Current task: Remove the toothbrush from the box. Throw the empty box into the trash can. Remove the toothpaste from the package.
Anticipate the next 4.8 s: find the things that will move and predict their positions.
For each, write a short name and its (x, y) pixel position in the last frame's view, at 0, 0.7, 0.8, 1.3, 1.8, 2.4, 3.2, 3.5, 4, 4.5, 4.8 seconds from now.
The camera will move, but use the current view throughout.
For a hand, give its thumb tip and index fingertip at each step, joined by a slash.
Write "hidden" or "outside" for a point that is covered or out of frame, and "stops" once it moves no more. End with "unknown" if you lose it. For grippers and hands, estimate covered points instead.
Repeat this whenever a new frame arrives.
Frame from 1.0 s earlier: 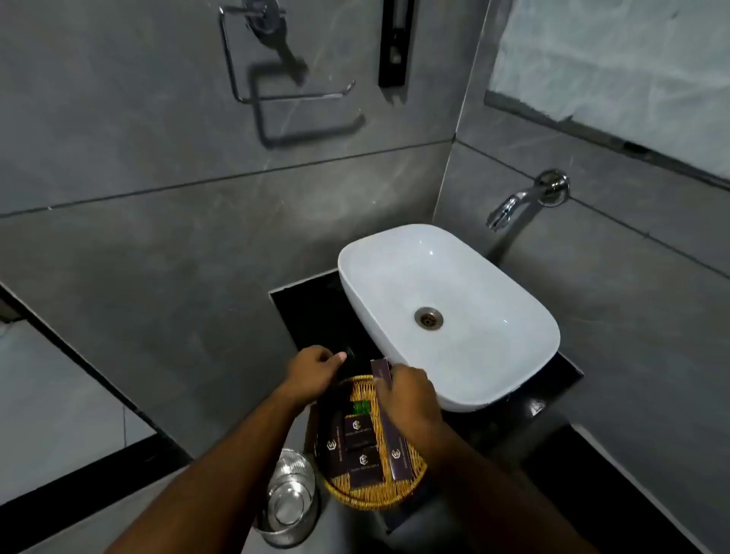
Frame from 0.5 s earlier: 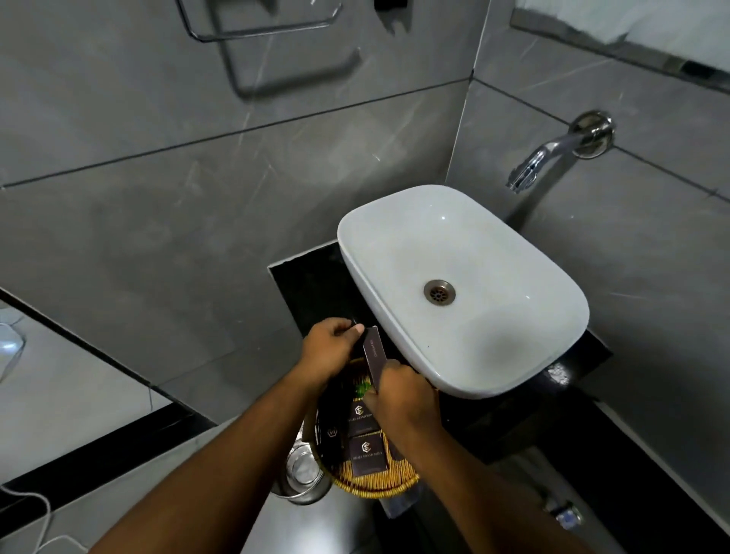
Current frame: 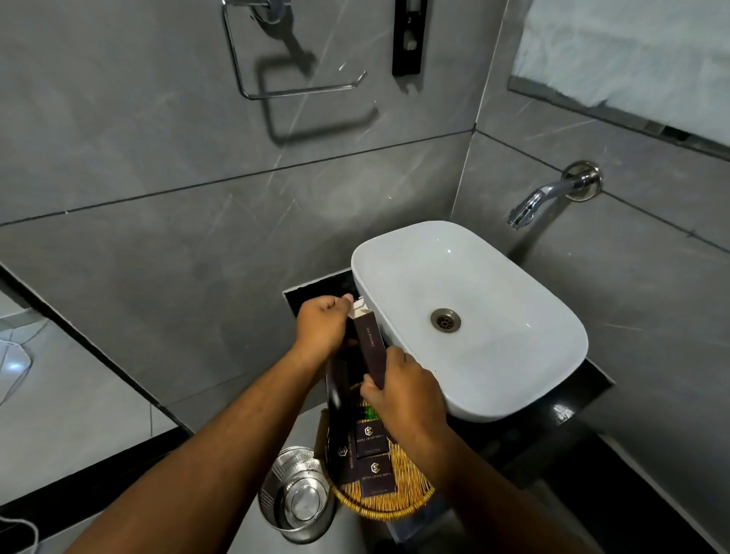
long dark brown toothbrush box: (372, 352) (351, 363) (353, 362) (338, 352) (367, 353) (360, 352) (266, 412) (270, 460) hidden hidden hidden
white toothbrush: hidden hidden hidden hidden hidden hidden (376, 394) (368, 400) (388, 423) (403, 425) (394, 424)
small red and blue toothpaste tube: hidden hidden hidden hidden hidden (381, 380) (397, 367) (377, 373) (392, 382) (425, 399) (415, 407)
left hand: (351, 292)/(348, 317) (355, 328)/(356, 324) (359, 330)/(359, 322) (355, 360)/(349, 358) (345, 357)/(345, 347) (344, 353)/(330, 342) (272, 434)/(278, 423) (271, 458)/(256, 434) (396, 409)/(392, 405) (405, 428)/(403, 430) (390, 411)/(392, 414)
right hand: (362, 371)/(384, 356) (381, 313)/(385, 297) (366, 289)/(370, 274) (393, 307)/(386, 309) (380, 353)/(369, 356) (371, 363)/(365, 369) (399, 349)/(398, 354) (372, 354)/(370, 355) (383, 362)/(383, 359) (421, 389)/(417, 373) (416, 397)/(406, 385)

